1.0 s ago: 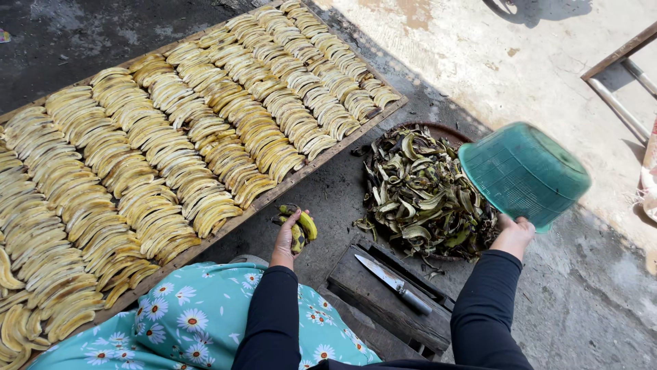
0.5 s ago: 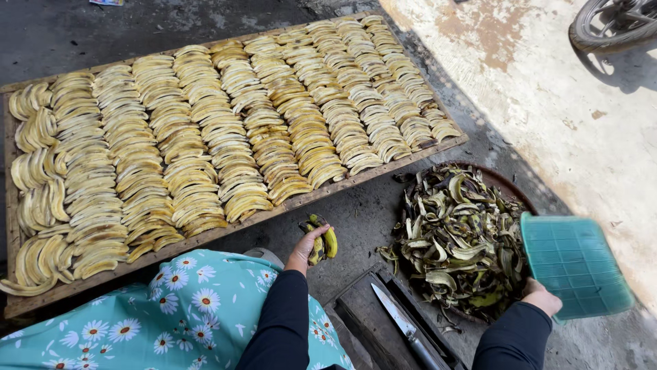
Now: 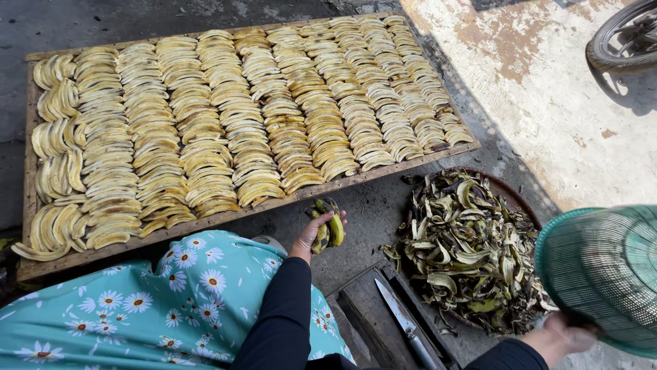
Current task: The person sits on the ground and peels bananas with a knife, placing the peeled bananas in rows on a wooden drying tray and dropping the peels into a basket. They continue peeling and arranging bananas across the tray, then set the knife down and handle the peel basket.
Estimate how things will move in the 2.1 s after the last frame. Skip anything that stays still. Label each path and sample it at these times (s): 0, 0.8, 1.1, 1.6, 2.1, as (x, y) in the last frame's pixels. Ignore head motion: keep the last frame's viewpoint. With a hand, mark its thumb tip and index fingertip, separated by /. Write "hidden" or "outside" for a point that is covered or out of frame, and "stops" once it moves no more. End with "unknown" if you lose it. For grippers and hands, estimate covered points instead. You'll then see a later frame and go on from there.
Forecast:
teal plastic basket: (606, 275) (407, 209) (368, 210) (365, 217) (365, 217)
small bunch of unpeeled bananas: (327, 226) (324, 208) (338, 212) (347, 226) (336, 228)
left hand: (335, 209)/(343, 206) (334, 195)/(340, 183) (353, 191)/(356, 189) (360, 189)/(362, 207) (350, 190)/(339, 195)
right hand: (632, 330)/(634, 298) (389, 228)/(385, 222) (362, 240)/(358, 236) (357, 207)/(335, 211) (370, 221)/(383, 205)

